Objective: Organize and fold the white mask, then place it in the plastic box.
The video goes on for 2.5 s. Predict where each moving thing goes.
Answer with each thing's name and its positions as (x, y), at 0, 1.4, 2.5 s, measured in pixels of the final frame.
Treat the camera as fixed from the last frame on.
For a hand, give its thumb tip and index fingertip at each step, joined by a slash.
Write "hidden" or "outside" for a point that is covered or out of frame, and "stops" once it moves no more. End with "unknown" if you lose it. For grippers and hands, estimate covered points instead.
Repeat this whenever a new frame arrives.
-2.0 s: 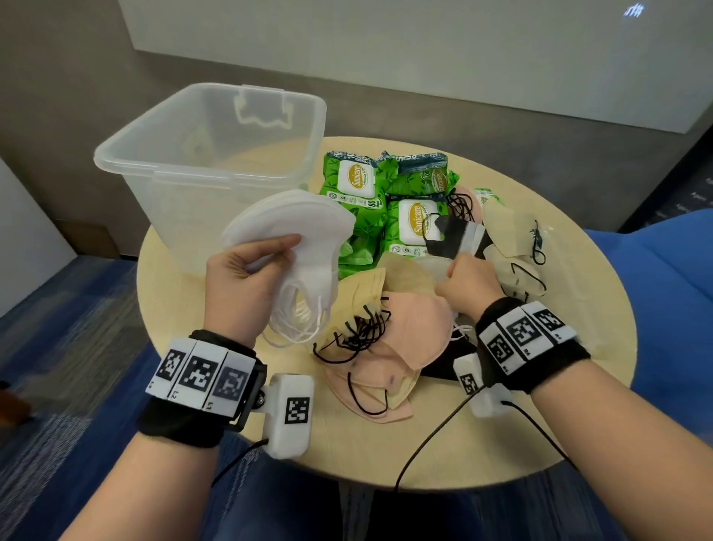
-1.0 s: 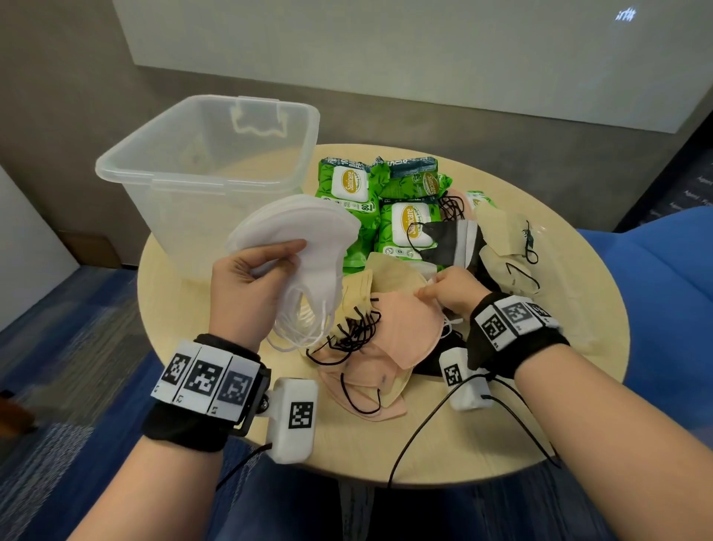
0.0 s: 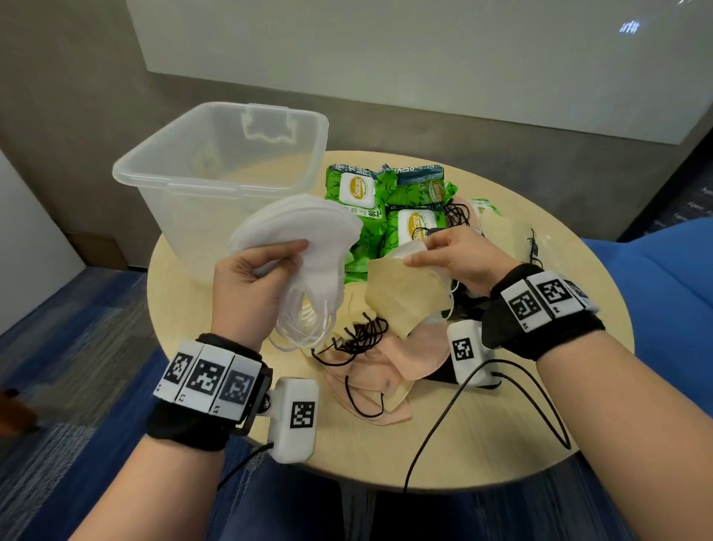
stack of white masks: (305, 248) (328, 274) (334, 281)
single white mask: (410, 252) (320, 257) hidden
left hand: (297, 257)/(305, 236) (317, 249)/(339, 258) (323, 262)/(330, 238)
right hand: (404, 266)/(418, 266) (325, 238)/(314, 210) (324, 235)/(336, 231)

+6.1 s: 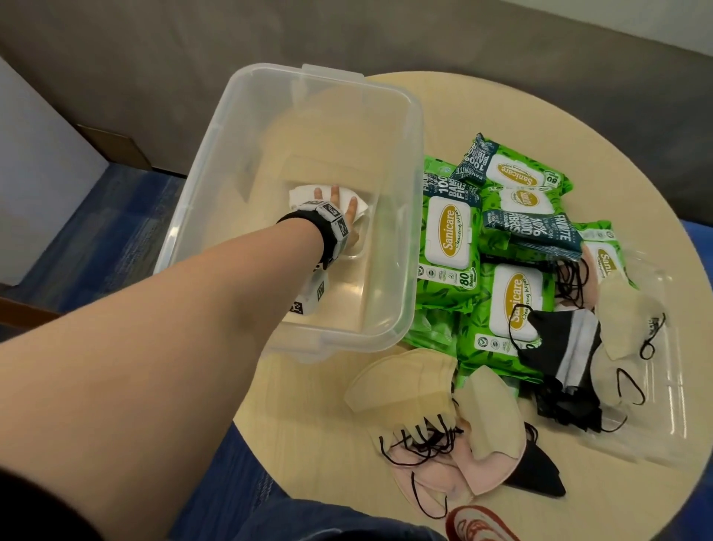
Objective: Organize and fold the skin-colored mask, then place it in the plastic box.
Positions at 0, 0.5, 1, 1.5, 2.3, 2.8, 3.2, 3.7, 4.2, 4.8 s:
stack of beige masks: (403, 390) (403, 390) (403, 390) (407, 378) (470, 394) (559, 426) (558, 466) (548, 435) (588, 427) (592, 459)

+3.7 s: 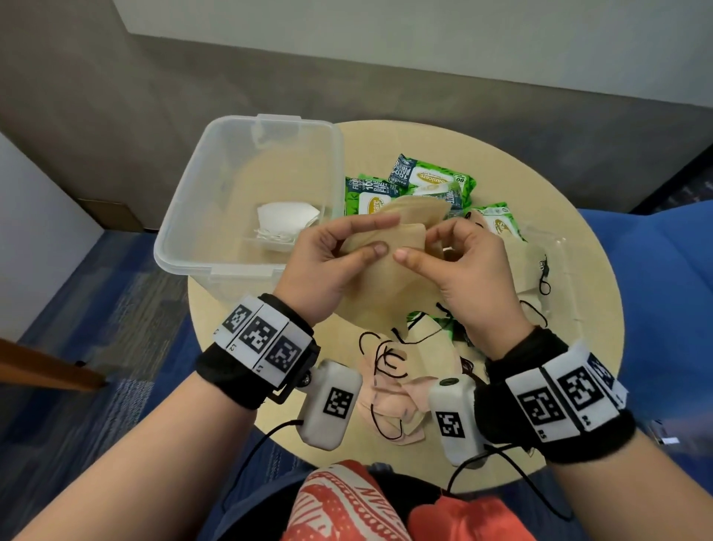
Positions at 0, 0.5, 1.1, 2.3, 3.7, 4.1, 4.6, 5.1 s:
stack of beige masks: (392, 262) (408, 248) (406, 259) (415, 251) (428, 340) (442, 378) (426, 371) (406, 331)
left hand: (383, 249)/(389, 204) (406, 245)/(403, 211) (404, 262)/(421, 193) (421, 242)/(421, 186) (421, 346)/(429, 344) (434, 378)/(455, 397) (418, 373)/(433, 369) (393, 330)/(410, 330)
right hand: (392, 251)/(419, 242) (414, 216)/(436, 220) (407, 231)/(429, 225) (419, 220)/(436, 224) (439, 325)/(423, 310) (461, 367)/(448, 356) (415, 398)/(424, 368) (511, 322)/(508, 247)

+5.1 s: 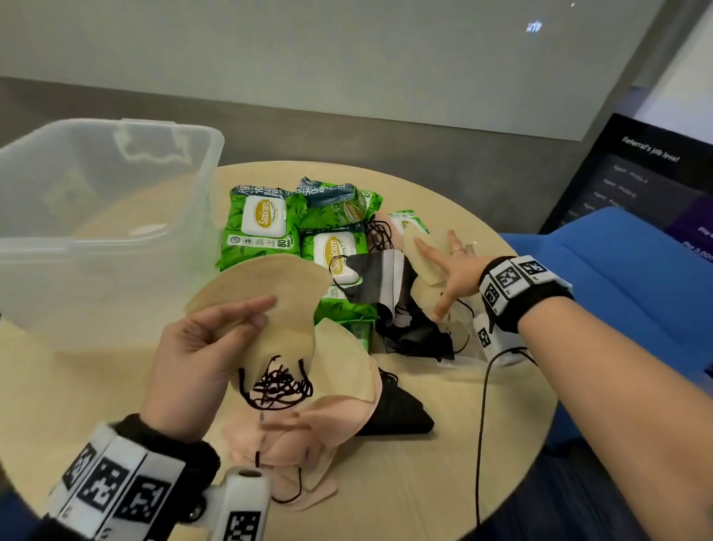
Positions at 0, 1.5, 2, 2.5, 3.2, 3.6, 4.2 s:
single beige mask: (343, 361) (343, 361) (343, 361) (311, 370) hidden hidden hidden
stack of beige masks: (273, 307) (279, 324) (255, 319) (208, 324) (234, 309) (233, 335) (236, 334)
pair of beige masks: (429, 271) (441, 304) (375, 283) (309, 356) (297, 360) (296, 365) (304, 316)
left hand: (263, 316)/(275, 301) (272, 329)/(286, 316) (247, 323)/(262, 307) (200, 336)/(213, 316) (229, 311)/(249, 305) (279, 347)/(277, 346) (259, 345)/(260, 315)
right hand: (433, 319)/(416, 239) (436, 318)/(440, 303) (364, 293)/(355, 257) (316, 370)/(311, 341) (300, 397)/(290, 378) (284, 385)/(265, 370) (298, 346)/(287, 338)

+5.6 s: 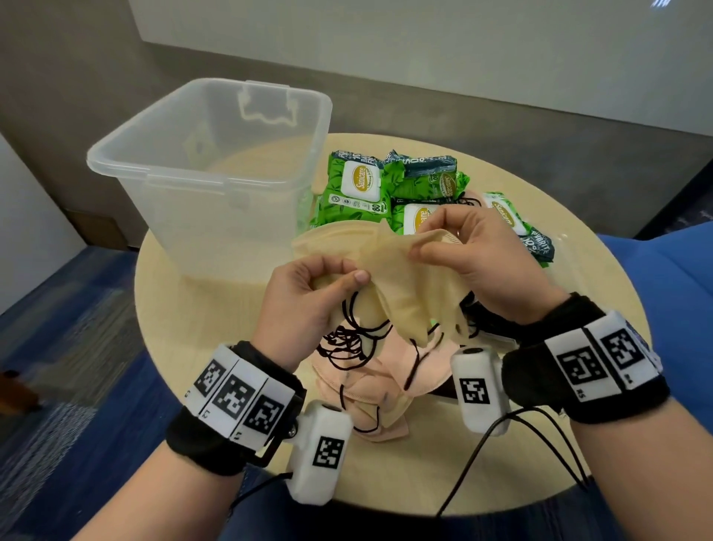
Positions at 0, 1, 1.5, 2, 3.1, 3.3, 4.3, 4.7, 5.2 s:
stack of beige masks: (340, 254) (325, 254) (328, 253) (335, 254) (341, 266) (342, 261) (373, 289) stops
pair of beige masks: (412, 279) (370, 267) (401, 255) (403, 262) (379, 288) (400, 323) hidden hidden hidden
left hand: (366, 273)/(362, 273) (339, 251)/(341, 264) (334, 260)/(340, 260) (348, 260)/(345, 247) (318, 234)/(360, 248) (316, 244)/(375, 250) (349, 292)/(384, 285) (360, 283)/(353, 222) (363, 283)/(365, 250)
right hand: (406, 250)/(416, 244) (378, 259)/(383, 261) (432, 242)/(404, 232) (443, 247)/(451, 248) (384, 266)/(395, 257) (382, 274)/(387, 263) (365, 271)/(372, 247) (368, 276)/(382, 262) (353, 259)/(365, 257)

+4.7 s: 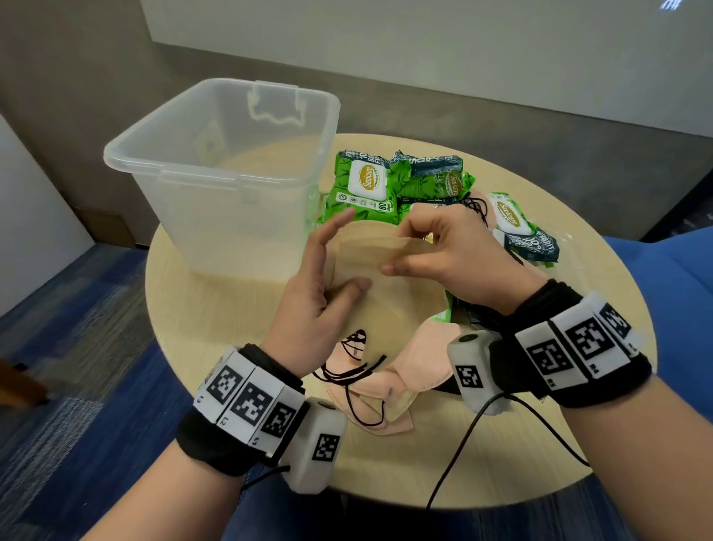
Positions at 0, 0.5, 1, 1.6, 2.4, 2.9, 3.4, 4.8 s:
stack of beige masks: (384, 279) (382, 279) (377, 282) (376, 284) (374, 281) (369, 280) (357, 259) (397, 247)
left hand: (368, 276)/(362, 216) (372, 276)/(374, 245) (361, 265)/(366, 236) (352, 257)/(366, 243) (354, 261)/(364, 212) (365, 278)/(368, 252) (360, 263)/(371, 255) (353, 286)/(354, 280)
right hand: (376, 271)/(390, 257) (361, 253)/(373, 252) (362, 259)/(366, 226) (369, 258)/(383, 247) (355, 244)/(367, 201) (350, 253)/(381, 244) (389, 195)/(412, 254) (402, 241)/(409, 225)

